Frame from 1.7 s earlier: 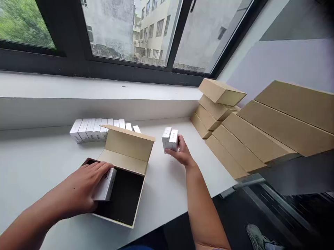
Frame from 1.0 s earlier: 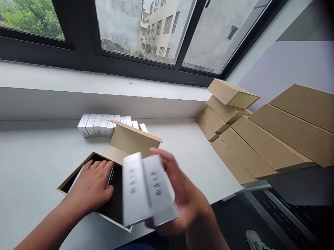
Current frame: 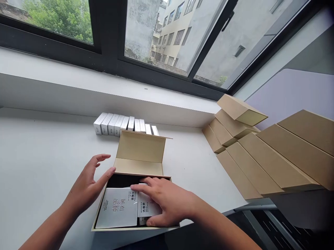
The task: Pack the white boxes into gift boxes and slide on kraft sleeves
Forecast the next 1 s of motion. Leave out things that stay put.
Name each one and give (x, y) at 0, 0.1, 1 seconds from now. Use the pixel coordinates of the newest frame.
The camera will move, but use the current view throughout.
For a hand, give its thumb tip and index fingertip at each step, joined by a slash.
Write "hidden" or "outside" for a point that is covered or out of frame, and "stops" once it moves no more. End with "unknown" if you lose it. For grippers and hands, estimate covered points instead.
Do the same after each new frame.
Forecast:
pair of small white boxes: (148, 204) (148, 205) (159, 206)
left hand: (112, 167)/(108, 157) (109, 161)/(107, 156) (110, 155)/(108, 150)
right hand: (147, 228)/(133, 187) (137, 220)/(140, 194) (166, 143)/(167, 131)

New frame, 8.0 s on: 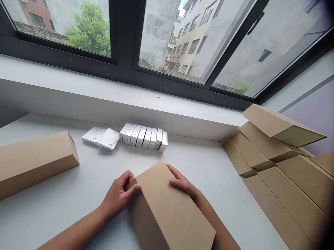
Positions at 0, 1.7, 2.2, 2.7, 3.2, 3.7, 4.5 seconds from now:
kraft gift box: (170, 212) (195, 203) (194, 205) (189, 209) stops
stack of small white boxes: (102, 138) (102, 137) (96, 130) (106, 133) stops
pair of small white boxes: (127, 133) (127, 133) (127, 133) (127, 133) (126, 135) (130, 118) (180, 197)
left hand: (139, 183)/(128, 187) (114, 150)/(105, 136) (103, 136)/(91, 129) (107, 135)/(98, 133) (99, 138)/(96, 129) (101, 138)/(104, 129) (115, 143)/(104, 129)
right hand: (171, 178)/(160, 164) (241, 194)/(247, 188) (242, 195)/(245, 194) (196, 149)/(198, 137) (133, 137)/(123, 128) (128, 117)/(131, 115) (192, 208)/(178, 189)

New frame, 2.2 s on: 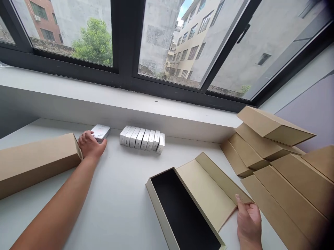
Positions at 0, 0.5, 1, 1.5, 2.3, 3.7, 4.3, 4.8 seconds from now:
stack of small white boxes: (99, 133) (108, 135) (111, 136) (111, 136) (110, 135) (111, 134) (113, 135) (113, 137)
pair of small white boxes: (126, 135) (126, 135) (126, 137) (128, 120) (172, 190) (176, 193) (169, 189) (170, 190)
left hand: (105, 138)/(94, 132) (109, 136)/(101, 135) (102, 139)/(99, 132) (103, 140)/(106, 132) (116, 144)/(106, 132) (117, 144)/(107, 132) (118, 146)/(106, 135) (119, 144)/(105, 137)
right hand: (235, 192)/(240, 192) (185, 146)/(187, 136) (133, 138)/(123, 130) (127, 119)/(130, 118) (183, 200)/(170, 183) (183, 191)/(182, 180) (174, 214)/(169, 182) (175, 214)/(174, 189)

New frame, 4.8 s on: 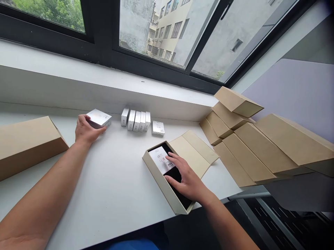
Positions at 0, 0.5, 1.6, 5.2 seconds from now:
kraft gift box: (176, 172) (176, 172) (168, 184) outside
stack of small white boxes: (99, 119) (176, 157) (199, 188) hidden
pair of small white boxes: (162, 159) hidden (158, 191) hidden
left hand: (107, 127)/(90, 119) (159, 174)/(162, 146) (147, 213)/(151, 219) unknown
right hand: (167, 175)/(165, 158) (208, 159)/(183, 143) (212, 181)/(202, 172) (51, 184)/(64, 131)

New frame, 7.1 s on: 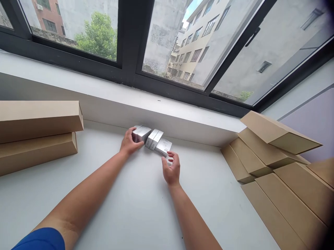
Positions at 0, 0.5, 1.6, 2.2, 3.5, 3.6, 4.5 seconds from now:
stack of small white boxes: (140, 134) (148, 149) (147, 155) (162, 169) (162, 172) stops
small white box: (164, 147) (173, 148) (175, 155) (180, 155) (181, 154) (182, 151) (210, 189)
small white box: (152, 139) (152, 139) (152, 139) (152, 139) (142, 133) (141, 131) hidden
left hand: (143, 141)/(136, 129) (143, 150)/(138, 141) (145, 147)/(143, 146) (158, 188)/(158, 175) (143, 129)/(145, 128) (136, 126)/(144, 127) (210, 183)/(217, 180)
right hand: (164, 157)/(167, 153) (153, 163)/(167, 149) (187, 156)/(182, 157) (191, 156)/(187, 157) (190, 153)/(185, 157) (189, 153)/(186, 156) (202, 198)/(232, 165)

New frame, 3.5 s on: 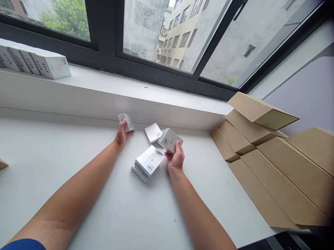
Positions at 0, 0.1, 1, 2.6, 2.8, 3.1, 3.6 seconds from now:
stack of small white boxes: (148, 163) (148, 163) (148, 163) (151, 172) (148, 167) (130, 160) (95, 157)
small white box: (170, 141) (170, 138) (200, 178) (209, 205) stops
small white box: (126, 123) (124, 121) hidden (205, 186) stops
kraft gift box: (314, 147) (314, 147) (314, 147) hidden hidden outside (134, 208)
left hand: (128, 119)/(131, 118) (119, 116)/(129, 117) (196, 168)/(204, 163) (144, 193)/(158, 159) (146, 185)/(154, 155) (131, 175)/(130, 144) (95, 168)/(92, 143)
right hand: (178, 139)/(174, 144) (177, 139)/(175, 143) (188, 184)/(218, 145) unknown

